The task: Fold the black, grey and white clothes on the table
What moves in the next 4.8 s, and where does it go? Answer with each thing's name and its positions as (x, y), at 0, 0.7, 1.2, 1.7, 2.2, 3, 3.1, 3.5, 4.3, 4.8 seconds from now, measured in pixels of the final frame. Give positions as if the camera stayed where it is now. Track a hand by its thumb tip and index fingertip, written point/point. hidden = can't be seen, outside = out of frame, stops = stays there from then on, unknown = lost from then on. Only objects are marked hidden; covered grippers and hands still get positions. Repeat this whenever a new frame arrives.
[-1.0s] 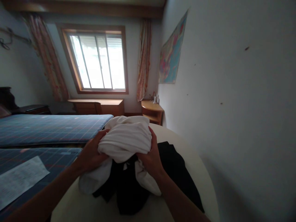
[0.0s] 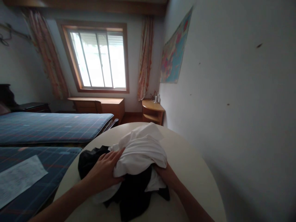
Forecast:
white shirt: (141, 151) (125, 150) (117, 128) (115, 128) (115, 133) (115, 133) (115, 133) (118, 126) (115, 128) (116, 133)
pile of black and grey clothes: (127, 185) (118, 168) (110, 139) (109, 137) (107, 143) stops
left hand: (119, 173)/(124, 147) (108, 172)/(106, 154) (110, 144)/(102, 138) (114, 143)/(104, 134) (143, 156)/(144, 148) (143, 156)/(144, 149) (143, 154)/(144, 147) (121, 132)/(118, 126) (118, 132)/(118, 127) (130, 132)/(132, 130)

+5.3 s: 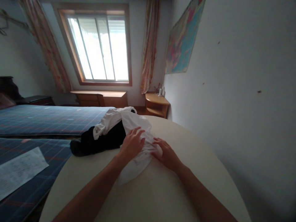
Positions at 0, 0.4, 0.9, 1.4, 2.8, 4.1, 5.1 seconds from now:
white shirt: (138, 147) (141, 157) (153, 165) (149, 163) (154, 164) (153, 189) (157, 183)
pile of black and grey clothes: (105, 133) (105, 133) (105, 133) (109, 131) (111, 130) stops
left hand: (144, 140)/(145, 134) (149, 153)/(152, 144) (139, 142)/(143, 137) (130, 134)/(134, 130) (128, 145)/(131, 137) (142, 162)/(146, 156) (148, 163)/(149, 153)
right hand: (152, 153)/(151, 146) (158, 157)/(156, 156) (159, 168)/(154, 144) (160, 162)/(159, 159) (168, 153)/(167, 150) (162, 160)/(160, 159) (169, 149)/(170, 151)

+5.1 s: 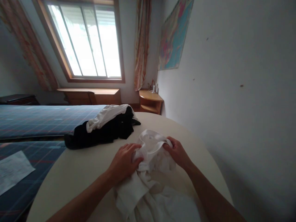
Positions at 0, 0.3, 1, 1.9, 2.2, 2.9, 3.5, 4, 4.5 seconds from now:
white shirt: (150, 176) (150, 178) (145, 177) (151, 172) (150, 170) (155, 165) (148, 151) (150, 151) (149, 144)
left hand: (141, 158)/(142, 148) (141, 161)/(142, 156) (122, 136)/(118, 130) (136, 155)/(140, 142) (121, 137)/(123, 137) (135, 167)/(140, 162) (127, 147)/(123, 144) (125, 149)/(127, 145) (113, 133)/(113, 131)
right hand: (161, 143)/(163, 145) (165, 142)/(166, 136) (169, 141)/(171, 137) (164, 154)/(160, 144) (173, 144)/(169, 142) (167, 153)/(164, 152) (162, 154)/(159, 151) (170, 142)/(168, 141) (181, 135)/(180, 132)

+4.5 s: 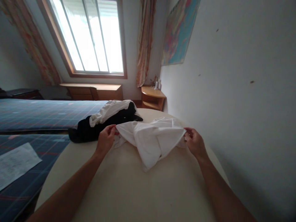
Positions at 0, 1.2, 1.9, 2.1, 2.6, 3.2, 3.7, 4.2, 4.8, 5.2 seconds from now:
white shirt: (152, 139) (147, 138) (147, 137) (147, 138) (142, 135) (140, 145) (151, 167) (156, 150) (153, 156) (157, 166)
left hand: (116, 128)/(116, 126) (116, 127)/(110, 116) (111, 128)/(108, 121) (116, 136)/(117, 124) (105, 123)/(104, 120) (99, 145)/(106, 141) (123, 189)/(127, 179) (139, 159)/(139, 160) (145, 184)/(146, 187) (144, 197)/(156, 176)
right hand: (184, 132)/(183, 129) (178, 134)/(181, 126) (188, 132)/(189, 126) (176, 140)/(180, 128) (184, 133)/(180, 131) (184, 139)/(182, 141) (186, 176)/(179, 162) (185, 151)/(181, 150) (184, 151)/(181, 146) (185, 168)/(180, 153)

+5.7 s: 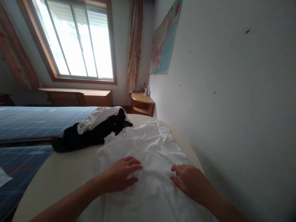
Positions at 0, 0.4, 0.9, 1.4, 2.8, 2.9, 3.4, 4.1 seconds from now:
white shirt: (148, 173) (147, 171) (144, 170) (140, 171) (136, 166) (137, 167) (140, 168) (144, 169)
left hand: (136, 182)/(144, 171) (132, 204)/(141, 179) (131, 174)/(135, 158) (121, 140)/(122, 136) (113, 141)/(112, 140) (112, 137)/(111, 136) (128, 142)/(129, 133) (140, 144)/(136, 139)
right hand: (171, 179)/(169, 171) (166, 179)/(167, 171) (156, 178)/(153, 165) (147, 138)/(147, 132) (144, 138)/(149, 133) (140, 142)/(146, 134) (140, 140)/(147, 133) (145, 137)/(150, 131)

